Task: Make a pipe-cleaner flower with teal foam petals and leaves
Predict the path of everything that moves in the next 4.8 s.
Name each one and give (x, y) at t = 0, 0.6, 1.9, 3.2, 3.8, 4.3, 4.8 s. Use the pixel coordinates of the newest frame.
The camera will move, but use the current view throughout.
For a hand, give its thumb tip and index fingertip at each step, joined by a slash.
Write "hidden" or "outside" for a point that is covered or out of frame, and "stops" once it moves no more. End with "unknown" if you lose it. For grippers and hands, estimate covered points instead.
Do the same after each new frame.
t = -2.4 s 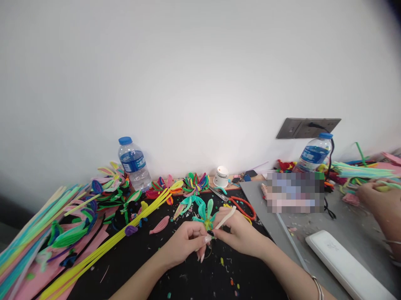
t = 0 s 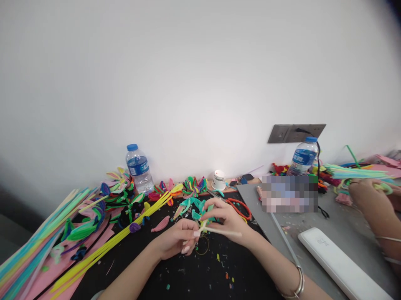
left hand: (201, 234)/(196, 240) (203, 234)/(199, 240) (199, 230)/(196, 236) (199, 226)/(200, 235) (203, 225)/(201, 235) (206, 232)/(203, 245) (199, 228)/(203, 233)
right hand: (206, 227)/(201, 223) (205, 229)/(208, 233) (207, 228)/(201, 225) (206, 225)/(211, 231) (211, 221)/(204, 210) (206, 229)/(208, 231) (208, 227)/(211, 233)

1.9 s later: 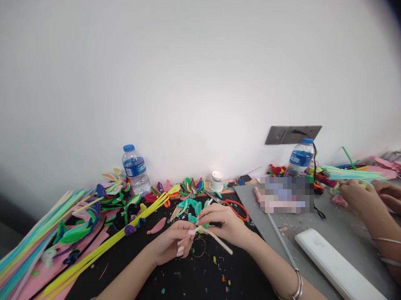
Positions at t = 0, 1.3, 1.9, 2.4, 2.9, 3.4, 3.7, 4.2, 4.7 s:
left hand: (196, 232)/(192, 238) (195, 228)/(197, 237) (199, 227)/(198, 237) (203, 234)/(199, 247) (195, 230)/(200, 235) (197, 234)/(201, 238) (194, 233)/(193, 245) (194, 226)/(195, 233) (195, 231)/(196, 239)
right hand: (203, 230)/(197, 227) (203, 227)/(208, 233) (207, 223)/(200, 211) (203, 231)/(205, 233) (205, 229)/(208, 235) (205, 234)/(209, 239) (200, 232)/(202, 239) (202, 224)/(198, 218) (205, 227)/(209, 235)

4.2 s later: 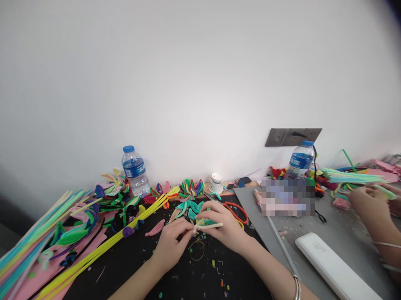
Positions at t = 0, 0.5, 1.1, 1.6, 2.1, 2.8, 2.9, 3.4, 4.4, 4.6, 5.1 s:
left hand: (193, 228)/(194, 236) (193, 234)/(195, 242) (194, 225)/(192, 234) (197, 235)/(194, 245) (195, 228)/(192, 237) (198, 237)/(192, 246) (195, 235)/(191, 245) (194, 235)/(194, 245) (197, 231)/(191, 237) (198, 234)/(191, 240) (198, 244)/(191, 248)
right hand: (201, 227)/(197, 220) (204, 229)/(207, 238) (208, 217)/(202, 212) (203, 231)/(207, 235) (212, 209)/(208, 211) (201, 233)/(205, 238) (203, 233)/(207, 238) (202, 236)/(205, 239) (209, 218)/(201, 206) (203, 229)/(205, 208) (197, 239)/(200, 237)

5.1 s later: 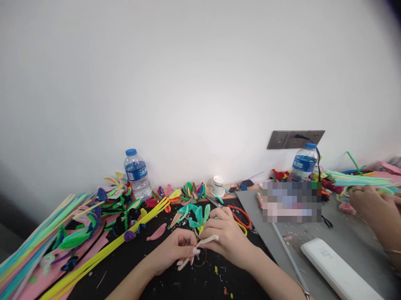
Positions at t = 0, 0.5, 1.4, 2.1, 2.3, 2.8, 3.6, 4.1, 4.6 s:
left hand: (201, 250)/(193, 253) (200, 250)/(193, 254) (199, 240)/(200, 251) (204, 244)/(197, 250) (202, 245)/(196, 256) (201, 240)/(194, 246) (204, 252)/(195, 255) (202, 242)/(195, 250) (199, 251)/(193, 255)
right hand: (200, 245)/(202, 242) (202, 241)/(199, 246) (204, 232)/(208, 243) (204, 238)/(208, 239) (209, 238)/(214, 246) (214, 220)/(205, 215) (206, 243)/(212, 248) (211, 222)/(209, 237) (203, 247)/(199, 242)

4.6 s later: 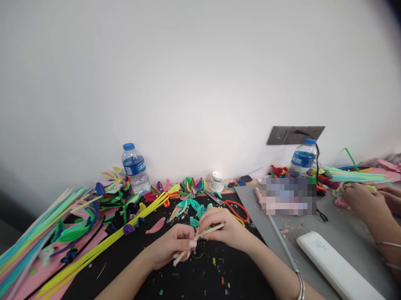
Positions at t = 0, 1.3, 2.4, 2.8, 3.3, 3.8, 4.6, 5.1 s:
peach pipe-cleaner flower stem with teal petals: (197, 237) (202, 232) (203, 236) (203, 231) (199, 233) (198, 240) (203, 227) (198, 232)
left hand: (197, 243)/(191, 247) (199, 234)/(194, 245) (201, 243)/(194, 249) (197, 232)/(195, 243) (198, 245)/(191, 250) (194, 253)/(190, 257) (196, 231)/(193, 243) (197, 241)/(190, 245)
right hand: (202, 239)/(197, 235) (207, 226)/(212, 238) (209, 236)/(210, 242) (207, 222)/(210, 236) (207, 229)/(198, 218) (201, 241)/(198, 236) (205, 232)/(209, 237) (208, 224)/(201, 211)

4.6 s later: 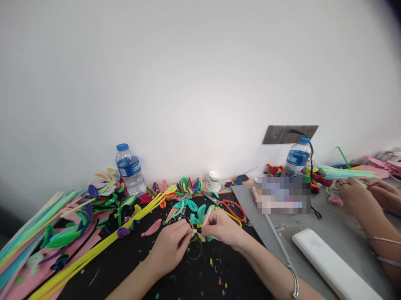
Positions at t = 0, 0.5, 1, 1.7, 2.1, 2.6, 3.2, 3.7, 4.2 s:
peach pipe-cleaner flower stem with teal petals: (200, 227) (194, 233) (196, 236) (198, 230) (194, 225) (195, 233) (197, 227) (195, 231) (197, 231)
left hand: (193, 232)/(189, 244) (193, 242)/(187, 247) (194, 246)/(186, 251) (191, 230)/(189, 241) (193, 233)/(185, 241) (195, 239)/(188, 245) (192, 228)/(188, 238) (192, 242)/(186, 248) (196, 236)/(188, 243)
right hand: (202, 233)/(206, 238) (205, 225)/(198, 212) (196, 240)/(198, 235) (202, 226)/(205, 235) (208, 212)/(200, 200) (200, 228)/(203, 232) (204, 212)/(205, 230) (201, 228)/(194, 217) (203, 225)/(206, 231)

